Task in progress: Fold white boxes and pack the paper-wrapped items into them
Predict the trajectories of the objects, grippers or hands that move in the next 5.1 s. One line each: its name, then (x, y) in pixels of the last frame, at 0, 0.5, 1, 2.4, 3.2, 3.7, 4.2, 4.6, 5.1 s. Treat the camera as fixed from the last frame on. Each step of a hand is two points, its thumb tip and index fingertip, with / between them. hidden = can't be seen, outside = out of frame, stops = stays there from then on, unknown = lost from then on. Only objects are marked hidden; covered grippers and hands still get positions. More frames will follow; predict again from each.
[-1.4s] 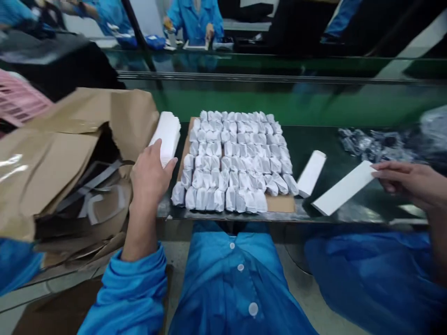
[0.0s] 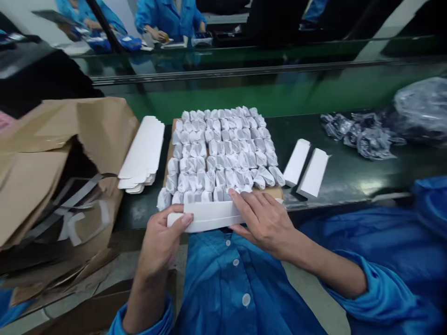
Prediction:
white cardboard box: (213, 215) (242, 242) (220, 217) (233, 230) (237, 231) (227, 233) (214, 233) (231, 256) (230, 255)
left hand: (189, 210)/(189, 211) (212, 235)/(218, 237) (242, 226)/(204, 194) (237, 237)/(226, 202) (236, 238)/(232, 205) (234, 243)/(222, 210) (224, 255)/(232, 226) (230, 272)/(221, 235) (236, 250)/(234, 236)
right hand: (229, 226)/(229, 192) (255, 248)/(247, 230) (231, 269)/(235, 215) (236, 225)/(230, 222) (239, 228)/(233, 226) (232, 244)/(220, 235) (242, 256)/(227, 235) (258, 201)/(244, 195) (256, 205)/(249, 199)

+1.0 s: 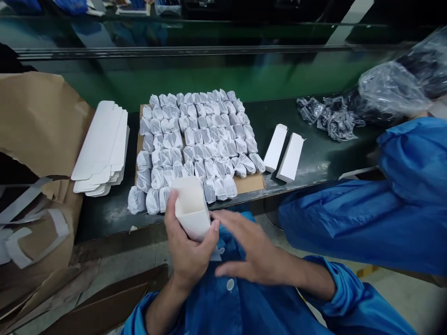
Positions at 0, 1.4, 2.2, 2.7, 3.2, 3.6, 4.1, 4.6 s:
white cardboard box: (195, 214) (210, 227) (215, 226) (204, 230) (192, 230) (215, 247) (212, 248) (228, 231)
paper-wrapped item: (230, 187) (230, 187) (230, 187) (230, 187) (230, 187) (230, 187) (232, 194) (263, 192)
left hand: (222, 218)/(177, 190) (219, 229)/(203, 197) (218, 230)/(210, 199) (215, 236)/(199, 205) (206, 249)/(211, 220) (215, 263)/(204, 228) (219, 241)/(217, 227) (224, 242)/(238, 237)
right hand: (211, 265)/(213, 209) (215, 219)/(208, 217) (218, 222)/(212, 220) (212, 239)/(198, 232) (224, 248)/(207, 230) (239, 190)/(225, 185) (238, 194)/(230, 188) (265, 199)/(260, 182)

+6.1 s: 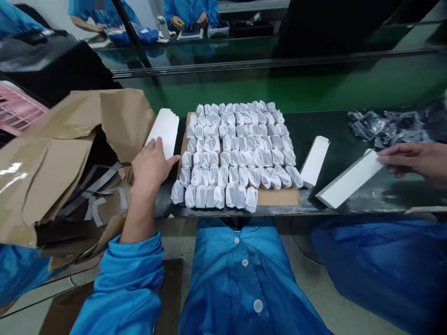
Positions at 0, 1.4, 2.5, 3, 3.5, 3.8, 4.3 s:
white cardboard box: (163, 133) (239, 222) (236, 234) (236, 259) (239, 251) (227, 237) (185, 217)
left hand: (176, 155)/(163, 142) (213, 213)/(211, 211) (261, 250)/(224, 210) (246, 249)/(240, 233) (249, 244)/(233, 219) (239, 236)/(220, 215) (210, 229)/(185, 206)

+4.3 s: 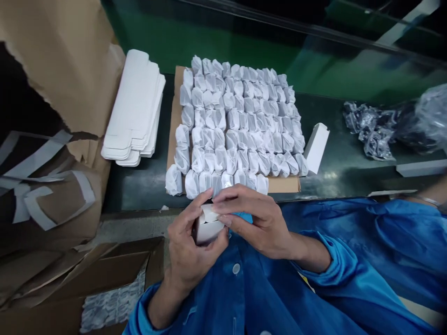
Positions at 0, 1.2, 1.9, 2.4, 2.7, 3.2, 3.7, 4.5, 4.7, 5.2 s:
white cardboard box: (209, 225) (263, 235) (261, 233) (245, 230) (237, 229) (235, 230) (247, 224) (424, 165) stops
white cardboard box: hidden hidden hidden hidden hidden hidden hidden (137, 97) (140, 99) (218, 155)
paper-wrapped item: (262, 184) (262, 184) (265, 200) (280, 222) (272, 217) (269, 210) (272, 211) hidden hidden hidden
right hand: (222, 217)/(211, 214) (273, 256)/(253, 225) (278, 203)/(270, 199) (290, 229)/(280, 219) (278, 224)/(276, 213) (267, 217)/(263, 207) (279, 212)/(272, 211) (356, 114)/(357, 121) (316, 143)/(306, 129) (239, 176)/(229, 170)

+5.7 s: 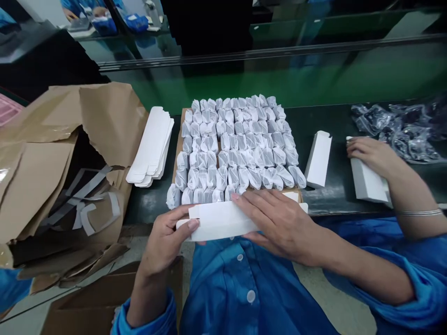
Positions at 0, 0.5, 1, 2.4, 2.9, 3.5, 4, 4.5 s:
white cardboard box: (234, 219) (235, 217) (208, 209) (226, 224) (237, 239) (227, 250) (222, 255) (221, 251)
paper-wrapped item: (240, 193) (240, 193) (240, 193) (240, 193) (240, 193) (240, 193) (241, 202) (256, 193)
paper-wrapped item: (230, 193) (230, 193) (230, 193) (230, 193) (230, 193) (230, 193) (230, 193) (244, 205)
left hand: (200, 217)/(205, 214) (197, 212)/(202, 207) (230, 210)/(201, 186) (235, 234)/(216, 200) (242, 249)/(221, 210) (228, 262)/(228, 234) (220, 264)/(214, 235) (210, 238)/(207, 226)
right hand: (242, 232)/(231, 199) (251, 219)/(239, 203) (227, 242)/(223, 200) (234, 231)/(225, 225) (235, 248)/(224, 235) (244, 226)/(236, 214) (251, 212)/(244, 208) (257, 199)/(253, 191)

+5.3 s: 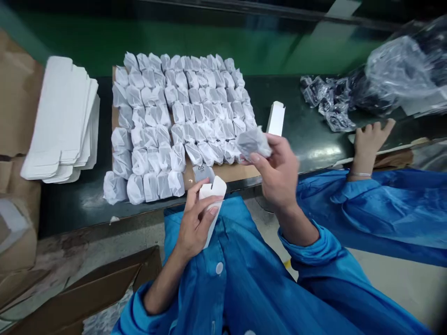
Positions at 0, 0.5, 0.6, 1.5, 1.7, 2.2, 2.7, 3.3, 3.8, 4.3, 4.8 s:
white cardboard box: (211, 207) (210, 229) (210, 237) (194, 260) (197, 260) (194, 271) (209, 258) (209, 251) (229, 210) (227, 226) (217, 224)
paper-wrapped item: (253, 143) (230, 221) (231, 228) (228, 233) (228, 234) (218, 243) (224, 252) (214, 255) (234, 216) (228, 229) (217, 228)
left hand: (215, 208)/(223, 199) (219, 243)/(234, 248) (221, 250)/(237, 252) (220, 253)/(223, 240) (220, 252)/(226, 239) (213, 274)/(208, 248) (227, 268)/(213, 255) (231, 278)/(216, 229) (257, 249)/(225, 176) (257, 263)/(225, 183) (247, 256)/(215, 186)
right hand: (253, 156)/(253, 140) (241, 237)/(230, 227) (242, 242)/(231, 232) (236, 239)/(230, 223) (234, 239)/(227, 227) (227, 246)/(218, 239) (227, 267)/(217, 248) (225, 267)/(207, 250) (241, 224)/(228, 197) (250, 231)/(237, 217) (249, 250)/(222, 223)

